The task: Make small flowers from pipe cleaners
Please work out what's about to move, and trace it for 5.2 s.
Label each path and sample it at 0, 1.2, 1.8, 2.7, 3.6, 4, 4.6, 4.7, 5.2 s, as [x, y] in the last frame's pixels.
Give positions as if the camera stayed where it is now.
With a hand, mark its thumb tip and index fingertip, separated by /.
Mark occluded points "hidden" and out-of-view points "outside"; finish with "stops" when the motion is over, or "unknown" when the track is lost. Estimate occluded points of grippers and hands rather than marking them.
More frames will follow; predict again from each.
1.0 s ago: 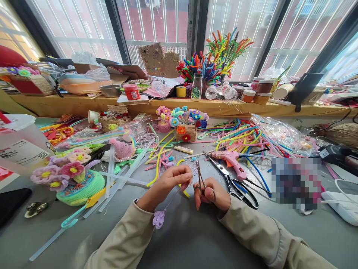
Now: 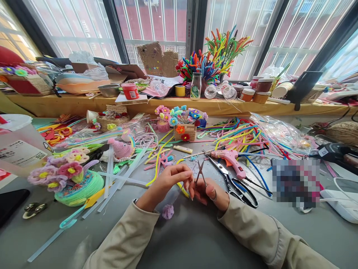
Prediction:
small lilac pipe-cleaner flower: [168, 212] [160, 214] [160, 215] [159, 215] [164, 213] [164, 218] [170, 223] stops
right hand: [213, 187]/[194, 199] [187, 188]/[199, 192] [187, 190]/[199, 192] [189, 187]/[198, 193] [192, 190]/[195, 195] [193, 196]/[193, 201] [189, 196]/[192, 200] [190, 196]/[191, 199] [195, 197]/[194, 200]

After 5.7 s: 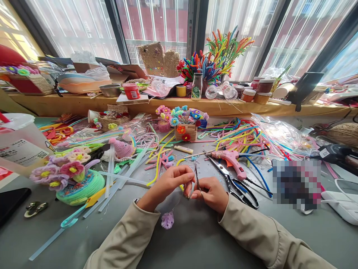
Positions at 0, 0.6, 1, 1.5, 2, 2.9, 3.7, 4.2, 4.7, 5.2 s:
small lilac pipe-cleaner flower: [167, 220] [177, 192] [183, 179] [180, 180] [180, 166] [185, 163] [181, 162] [174, 158] [152, 148] [159, 149]
small silver scissors: [197, 180] [211, 167] [212, 166] [210, 164] [216, 161] [204, 170] [203, 169] [205, 179] [212, 184] [212, 184]
left hand: [194, 176]/[194, 184] [195, 177]/[200, 178] [184, 167]/[196, 180] [180, 173]/[185, 185] [168, 154]/[190, 159] [182, 159]/[189, 156] [188, 165]/[189, 153] [179, 159]/[181, 150] [157, 147]/[156, 139] [163, 151]/[159, 139]
right hand: [191, 195]/[198, 200] [202, 173]/[203, 187] [204, 166]/[204, 183] [201, 167]/[206, 185] [212, 160]/[205, 180] [196, 177]/[197, 194] [196, 175]/[196, 194] [195, 183]/[200, 183] [212, 186]/[212, 183] [185, 148]/[183, 150]

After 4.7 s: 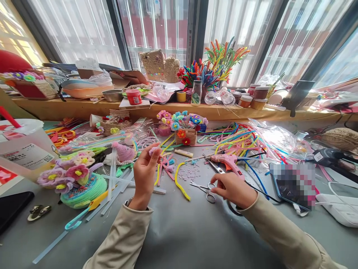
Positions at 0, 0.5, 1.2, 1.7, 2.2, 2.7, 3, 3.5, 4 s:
small lilac pipe-cleaner flower: [154, 152] [161, 152] [166, 154] [168, 155] stops
cream-colored lighter: [184, 153] [181, 150] [191, 156] [182, 162] [182, 166] stops
left hand: [159, 151]/[158, 144] [165, 154]/[161, 144] [165, 154]/[166, 147] [166, 155]/[165, 149] [168, 156]/[167, 150] [166, 155]/[163, 147] [163, 155]/[153, 147] [167, 156]/[154, 148] [166, 156]/[152, 147]
right hand: [212, 189]/[211, 186] [185, 152]/[183, 154] [187, 160]/[189, 158] [178, 166]/[177, 163] [184, 153]/[177, 169] [185, 152]/[175, 170] [183, 152]/[179, 172] stops

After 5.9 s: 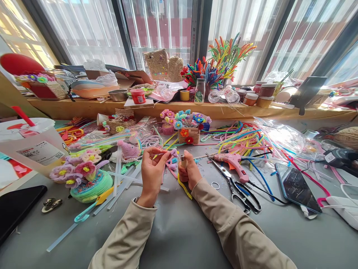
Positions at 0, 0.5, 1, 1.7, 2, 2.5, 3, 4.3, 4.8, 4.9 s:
cream-colored lighter: [183, 162] [184, 162] [184, 162] [183, 162] [183, 162] [183, 163] [184, 162] [189, 161] [199, 158] [199, 158]
right hand: [185, 151]/[186, 170] [186, 150]/[186, 169] [185, 150]/[186, 171] [185, 152]/[185, 171] [185, 151]/[185, 171] [185, 151]/[186, 171] [187, 151]/[187, 170] [197, 148]/[189, 168] [210, 148]/[193, 160] [211, 148]/[194, 158]

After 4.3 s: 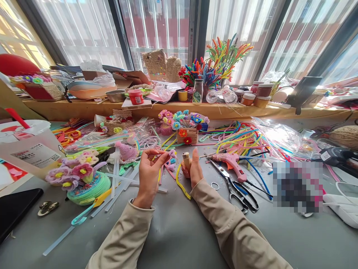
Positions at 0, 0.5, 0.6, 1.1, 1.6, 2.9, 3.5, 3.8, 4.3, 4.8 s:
small lilac pipe-cleaner flower: [172, 153] [167, 155] [168, 156] [163, 155] [160, 146] [198, 131] [204, 145] [201, 144] [182, 125] [178, 118]
cream-colored lighter: [187, 161] [197, 158] [197, 158] [199, 154] [194, 150] [206, 150] [214, 147] [211, 148] [208, 148] [198, 149]
left hand: [167, 155]/[157, 154] [165, 154]/[160, 149] [165, 155]/[161, 149] [161, 154]/[160, 149] [155, 154]/[156, 151] [192, 136]/[192, 134] [197, 156]/[197, 156] [196, 158]/[197, 155] [183, 126]/[183, 126] [182, 120]/[181, 121]
right hand: [195, 148]/[188, 169] [208, 149]/[191, 161] [208, 149]/[192, 159] [197, 150]/[194, 150] [190, 151]/[186, 153] [199, 149]/[198, 151] [201, 146]/[206, 149] [200, 146]/[204, 150] [200, 147]/[201, 149] [191, 149]/[191, 152]

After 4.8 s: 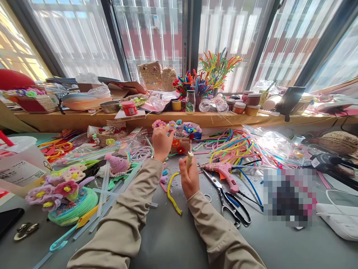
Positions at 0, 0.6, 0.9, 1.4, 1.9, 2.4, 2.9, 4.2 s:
cream-colored lighter: [189, 161] [189, 159] [188, 159] [187, 159] [187, 159] [188, 159] [193, 158] [187, 168]
left hand: [175, 131]/[174, 132] [176, 133]/[174, 133] [176, 134]/[175, 135] [176, 135]/[175, 136] [177, 134]/[175, 134] [174, 133]/[167, 131] [161, 140]/[160, 137] [151, 168]/[149, 168]
right hand: [182, 161]/[183, 164] [186, 159]/[183, 163] [186, 160]/[183, 163] [184, 160]/[182, 165] [183, 160]/[182, 166] [183, 161]/[183, 164] [189, 160]/[186, 159] [184, 169]/[184, 166]

